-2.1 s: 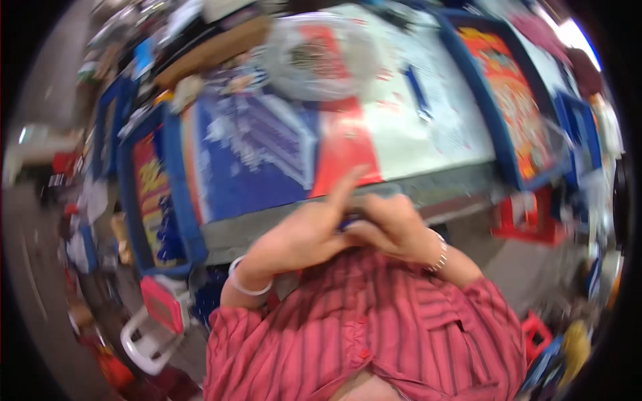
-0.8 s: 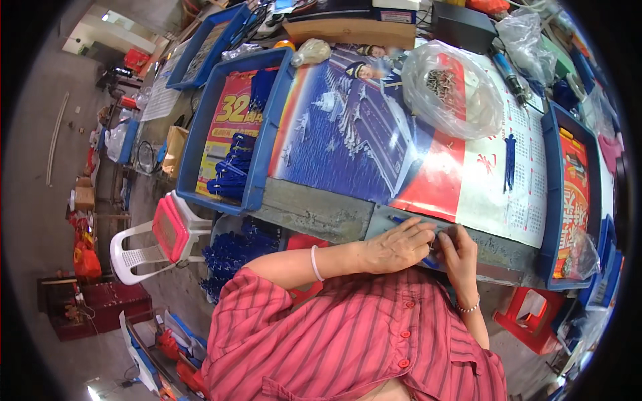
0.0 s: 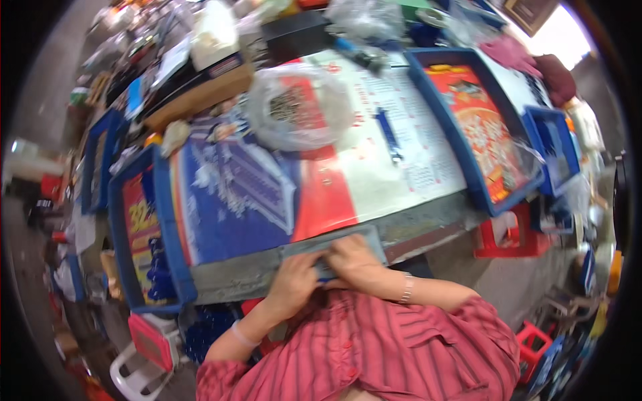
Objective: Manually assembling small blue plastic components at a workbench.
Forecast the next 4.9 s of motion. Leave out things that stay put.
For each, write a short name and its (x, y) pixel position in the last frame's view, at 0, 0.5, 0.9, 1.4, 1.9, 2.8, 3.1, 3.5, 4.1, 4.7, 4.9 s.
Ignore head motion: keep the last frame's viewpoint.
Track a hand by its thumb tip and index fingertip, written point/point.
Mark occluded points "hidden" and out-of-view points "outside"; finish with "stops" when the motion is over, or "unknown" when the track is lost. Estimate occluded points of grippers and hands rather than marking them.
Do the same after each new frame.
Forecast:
pair of blue plastic arms joined by a metal pin: (322, 269) (341, 270) (372, 252) (376, 251) (354, 261) (357, 258) (306, 273) (304, 274) (340, 263) (370, 251) (296, 274)
left hand: (318, 286)/(315, 273) (332, 281)/(328, 268) (356, 269)/(354, 262) (363, 267)/(359, 262) (342, 278)/(337, 264) (345, 275)/(343, 262) (313, 281)/(309, 271) (312, 282)/(305, 274) (335, 275)/(329, 271) (354, 264)/(349, 260) (304, 280)/(297, 277)
right hand: (331, 284)/(326, 255) (349, 279)/(340, 248) (371, 271)/(362, 242) (383, 270)/(368, 243) (358, 273)/(348, 250) (361, 270)/(359, 254) (328, 276)/(326, 265) (325, 277)/(312, 262) (350, 270)/(338, 255) (368, 263)/(360, 247) (319, 277)/(308, 265)

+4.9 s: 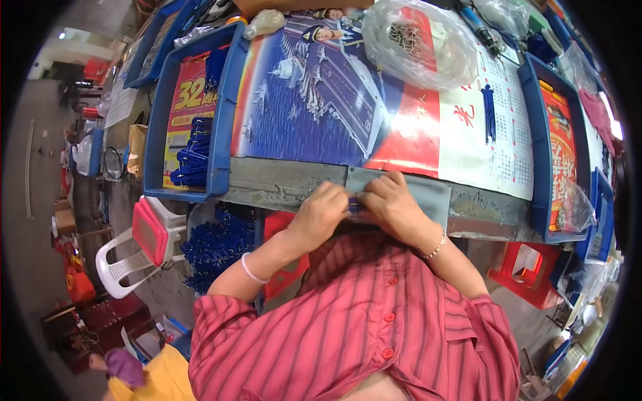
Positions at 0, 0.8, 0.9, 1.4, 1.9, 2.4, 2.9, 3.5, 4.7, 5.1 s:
pair of blue plastic arms joined by a metal pin: (353, 206) (418, 216) (367, 202) (368, 204) (357, 204) (402, 222) (410, 212) (414, 217) (423, 214) (431, 219)
left hand: (358, 216)/(354, 209) (397, 216)/(402, 211) (362, 210)/(367, 202) (361, 213)/(361, 207) (353, 213)/(350, 205) (396, 233)/(401, 228) (408, 227)/(413, 221) (412, 236)/(414, 232) (416, 235)/(420, 227) (427, 237)/(424, 234)
right hand: (375, 218)/(371, 201) (421, 222)/(423, 216) (386, 211)/(390, 208) (384, 215)/(383, 203) (372, 208)/(371, 197) (425, 195)/(420, 190) (409, 212)/(406, 190) (417, 203)/(411, 200) (433, 216)/(444, 195) (435, 205)/(435, 207)

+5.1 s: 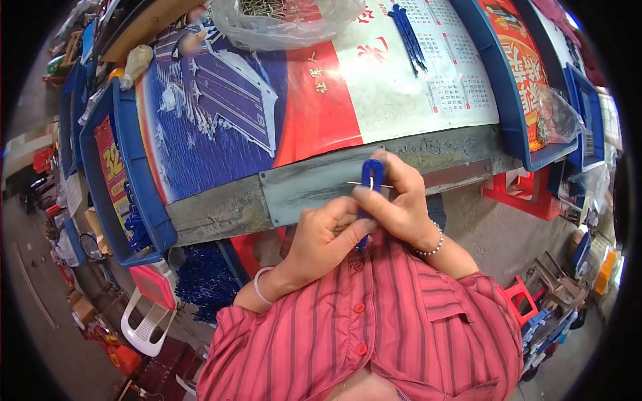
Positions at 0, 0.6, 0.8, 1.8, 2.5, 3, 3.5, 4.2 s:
pair of blue plastic arms joined by a metal pin: (368, 200) (367, 203) (366, 201) (349, 201) (354, 201) (348, 189) (350, 176) (358, 187)
left hand: (369, 222)/(367, 217) (368, 225)/(370, 220) (366, 224)/(366, 220) (352, 222)/(352, 217) (355, 222)/(352, 218) (351, 206)/(351, 197) (355, 198)/(355, 188) (321, 160)/(326, 145)
right hand: (364, 185)/(368, 185) (365, 183)/(367, 185) (357, 190)/(359, 175) (350, 206)/(342, 176) (390, 156)/(358, 179) (353, 174)/(345, 167) (346, 162)/(344, 159) (349, 159)/(346, 160)

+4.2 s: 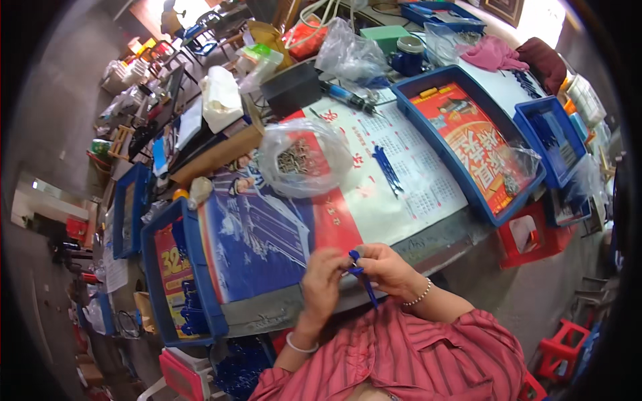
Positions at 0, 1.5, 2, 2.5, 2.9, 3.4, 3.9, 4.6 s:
pair of blue plastic arms joined by a metal pin: (365, 280) (361, 277) (362, 274) (355, 281) (363, 286) (367, 277) (367, 265) (361, 271)
left hand: (341, 268)/(343, 258) (365, 289)/(362, 288) (367, 287)/(366, 287) (359, 291)/(360, 292) (359, 288)/(358, 282) (364, 278)/(363, 272) (364, 267)/(362, 262) (359, 272)/(357, 264)
right hand: (355, 262)/(354, 264) (355, 267)/(359, 265) (358, 257)/(365, 270) (353, 280)/(348, 267) (364, 283)/(359, 274) (370, 273)/(366, 264) (371, 260)/(367, 250) (368, 270)/(362, 255)

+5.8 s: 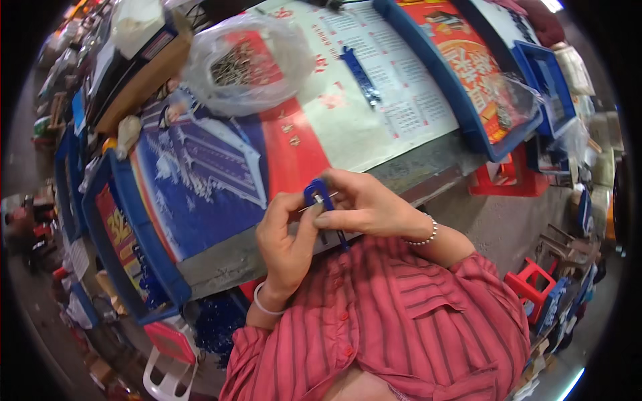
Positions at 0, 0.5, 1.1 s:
pair of blue plastic arms joined by a metal pin: (327, 212) (338, 214) (339, 204)
left hand: (315, 206)/(309, 198) (330, 211)/(330, 198) (333, 206)/(332, 198)
right hand: (320, 218)/(309, 188) (340, 215)/(336, 203) (343, 199)/(343, 194)

